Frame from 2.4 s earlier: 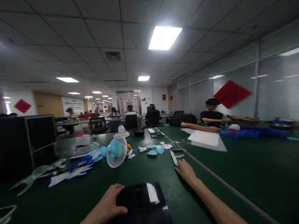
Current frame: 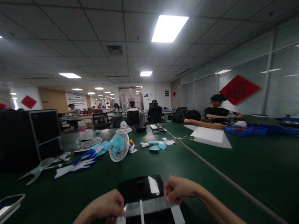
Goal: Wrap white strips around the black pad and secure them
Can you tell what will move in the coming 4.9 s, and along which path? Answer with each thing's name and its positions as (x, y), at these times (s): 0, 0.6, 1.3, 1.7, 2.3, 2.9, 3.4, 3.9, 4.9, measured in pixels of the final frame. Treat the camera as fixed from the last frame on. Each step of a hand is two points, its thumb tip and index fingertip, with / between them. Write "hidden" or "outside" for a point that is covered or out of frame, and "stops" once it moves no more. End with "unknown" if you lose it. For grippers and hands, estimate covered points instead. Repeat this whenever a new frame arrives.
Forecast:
black pad: (143, 198) (143, 198) (143, 198) (143, 198) (143, 198) (143, 198) (143, 198) (143, 198) (149, 193)
left hand: (127, 216)/(121, 216) (124, 212)/(120, 213) (138, 212)/(146, 215) (133, 211)/(144, 217) (135, 209)/(145, 216) (130, 208)/(143, 214) (127, 208)/(137, 213) (124, 194)/(126, 197) (101, 183)/(97, 180)
right hand: (169, 204)/(167, 200) (168, 202)/(165, 197) (168, 203)/(164, 197) outside outside (155, 214)/(149, 214) (167, 203)/(162, 204) (163, 196)/(159, 197) (153, 178)/(152, 176)

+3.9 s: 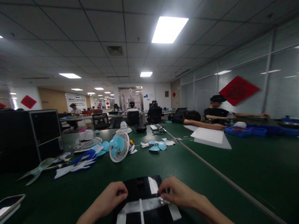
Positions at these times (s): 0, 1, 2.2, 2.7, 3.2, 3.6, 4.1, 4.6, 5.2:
black pad: (143, 198) (150, 194) (227, 195) (227, 195) (227, 195) (227, 195) (227, 195) (223, 194) (226, 189)
joined white strips: (146, 205) (146, 205) (146, 205) (146, 205) (206, 177) (186, 145) (183, 152) (180, 159) (180, 159)
left hand: (124, 195)/(127, 197) (101, 183)/(97, 181) stops
right hand: (163, 197)/(159, 197) (153, 179)/(152, 177) (238, 202)/(244, 208) unknown

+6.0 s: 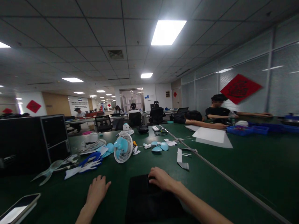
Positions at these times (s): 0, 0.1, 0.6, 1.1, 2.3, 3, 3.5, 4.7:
black pad: (154, 200) (152, 200) (154, 197) (153, 198) (150, 194) stops
joined white strips: (181, 159) (181, 159) (181, 157) (181, 157) (155, 158) (149, 186) (150, 200) (151, 199)
left hand: (109, 182)/(106, 179) (113, 180)/(111, 176) (138, 194)/(134, 176) (139, 196)/(134, 177) (124, 171)/(126, 167) (134, 189)/(132, 191) (133, 204)/(131, 206) (138, 203)/(149, 203)
right hand: (149, 182)/(148, 180) (147, 183)/(146, 180) (178, 165)/(177, 160) (179, 165)/(181, 164) (173, 166)/(172, 168) (169, 184)/(169, 185) (171, 196)/(173, 196) (172, 194)/(171, 192)

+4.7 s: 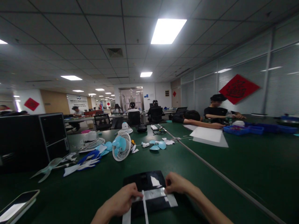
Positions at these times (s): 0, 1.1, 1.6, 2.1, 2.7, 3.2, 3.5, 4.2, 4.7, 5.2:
black pad: (147, 190) (147, 190) (147, 190) (147, 190) (147, 190) (145, 193) (147, 191) (215, 185) stops
joined white strips: (148, 195) (148, 195) (148, 195) (147, 195) (146, 195) (202, 180) stops
left hand: (135, 198)/(145, 199) (136, 199)/(144, 203) (134, 198)/(144, 200) (127, 199)/(136, 200) (126, 201)/(128, 200) (108, 181)/(106, 176) (107, 181)/(105, 177) stops
right hand: (167, 191)/(167, 188) outside/(141, 212) (158, 204)/(153, 200) (166, 193)/(165, 200) (165, 190)/(164, 195) (145, 180)/(141, 177) (148, 176)/(147, 175) (215, 172)/(215, 176) (225, 183)/(228, 188) (231, 204)/(230, 203)

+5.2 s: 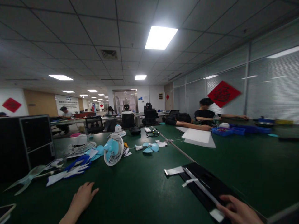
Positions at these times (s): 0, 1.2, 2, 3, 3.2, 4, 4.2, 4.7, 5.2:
joined white strips: (193, 180) (174, 146) (175, 156) stops
right hand: (218, 201)/(217, 201) (176, 154)/(176, 155) (180, 190)/(173, 184) (194, 167)/(192, 163) (194, 167)/(191, 163) (194, 168)/(191, 164) (192, 167)/(189, 163) (196, 167)/(194, 163) (207, 178)/(207, 173)

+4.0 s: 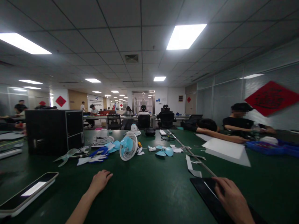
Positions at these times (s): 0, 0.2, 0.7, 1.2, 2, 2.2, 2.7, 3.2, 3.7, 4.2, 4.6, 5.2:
black pad: (216, 200) (216, 200) (216, 200) (216, 200) (229, 214) (224, 211) (153, 197) (144, 196) (148, 198) stops
left hand: (112, 174)/(111, 173) (112, 174)/(111, 173) (112, 174)/(111, 174) (112, 174)/(110, 174) (110, 174)/(110, 173) (108, 176)/(111, 173) (124, 176)/(125, 172) (134, 190)/(132, 174) (136, 193)/(134, 176) stops
right hand: (215, 184)/(211, 179) (212, 182)/(209, 177) (218, 183)/(216, 178) (232, 200)/(233, 195) (239, 199)/(241, 205) (239, 201)/(238, 202) (156, 178)/(156, 175) (152, 177)/(151, 172) (192, 171)/(192, 167) (193, 173)/(195, 175) (198, 172)/(196, 175) (201, 172)/(198, 174)

